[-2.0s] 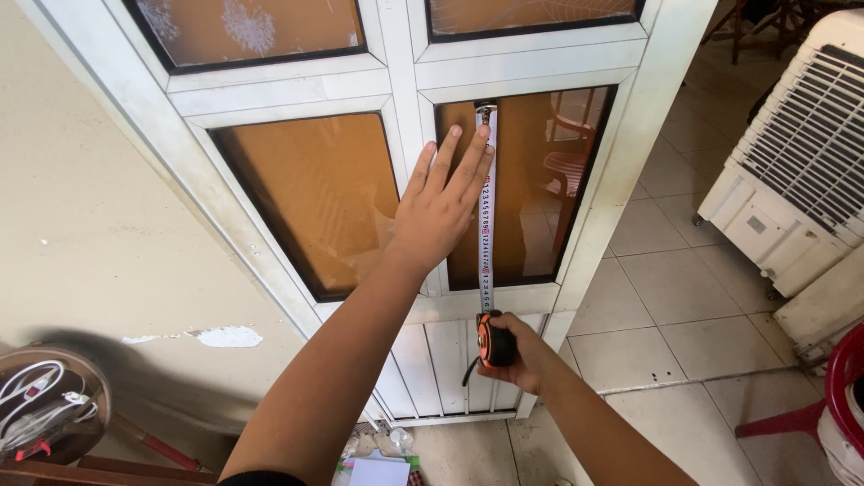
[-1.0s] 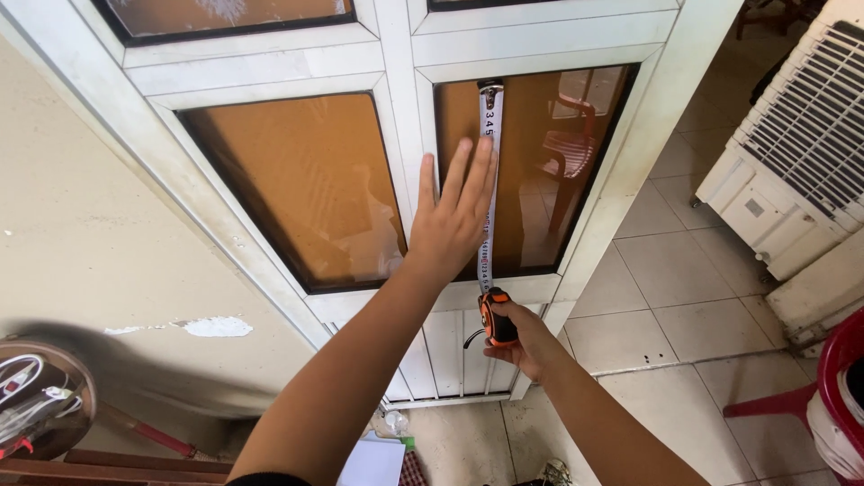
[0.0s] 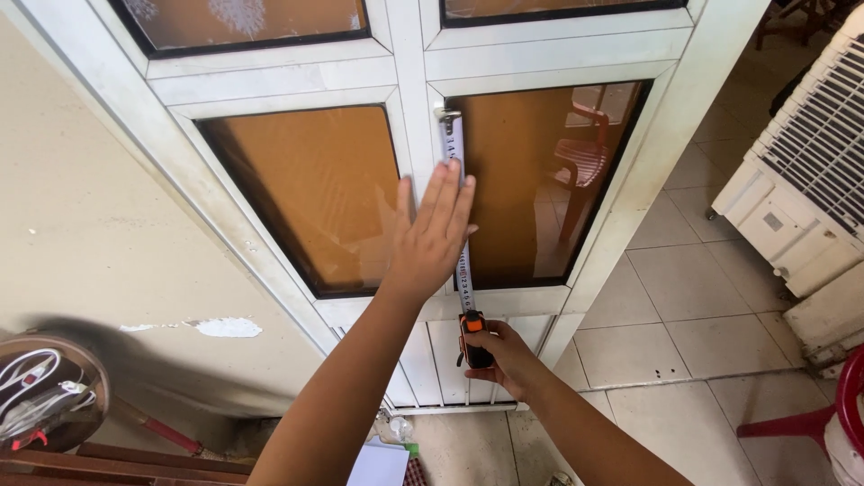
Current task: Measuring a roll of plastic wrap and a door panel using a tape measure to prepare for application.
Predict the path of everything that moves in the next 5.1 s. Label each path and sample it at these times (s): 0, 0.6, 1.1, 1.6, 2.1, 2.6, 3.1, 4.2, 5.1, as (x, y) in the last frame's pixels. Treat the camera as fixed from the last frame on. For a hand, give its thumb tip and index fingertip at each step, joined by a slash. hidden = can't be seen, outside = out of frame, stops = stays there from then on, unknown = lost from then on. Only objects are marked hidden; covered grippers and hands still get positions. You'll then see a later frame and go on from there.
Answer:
left hand: (474, 219)/(473, 179) (457, 207)/(477, 177) (455, 224)/(471, 195) (463, 236)/(477, 205) (459, 294)/(466, 285) (445, 314)/(459, 293) (442, 318)/(459, 292) (441, 318)/(459, 291) (470, 212)/(469, 171)

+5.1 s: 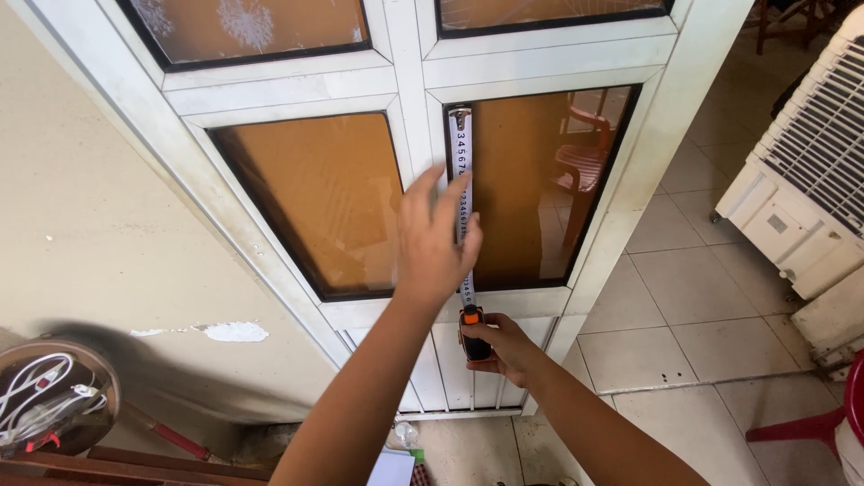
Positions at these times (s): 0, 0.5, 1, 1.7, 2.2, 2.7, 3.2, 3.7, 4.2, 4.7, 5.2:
orange and black tape measure: (474, 333) (476, 335) (504, 356) (494, 423) outside outside outside outside outside outside outside
left hand: (467, 214)/(465, 174) (468, 299)/(458, 302) (482, 326)/(485, 330) (451, 424)/(455, 420) outside outside outside outside outside outside outside
right hand: (459, 328)/(481, 322) (462, 342)/(479, 320) (515, 386)/(496, 339) (506, 432)/(480, 416) outside outside outside outside outside outside outside

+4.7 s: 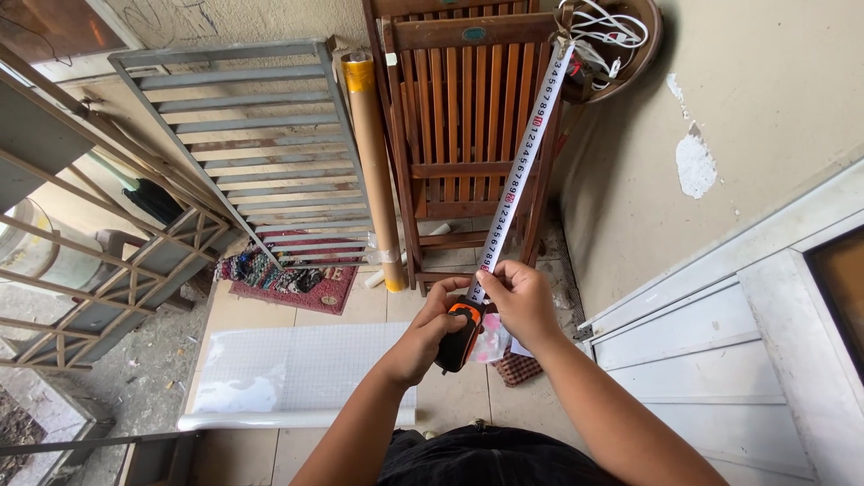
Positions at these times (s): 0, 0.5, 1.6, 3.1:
left hand: (461, 328)/(469, 287) (468, 322)/(473, 285) (474, 320)/(474, 286) (459, 308)/(454, 287)

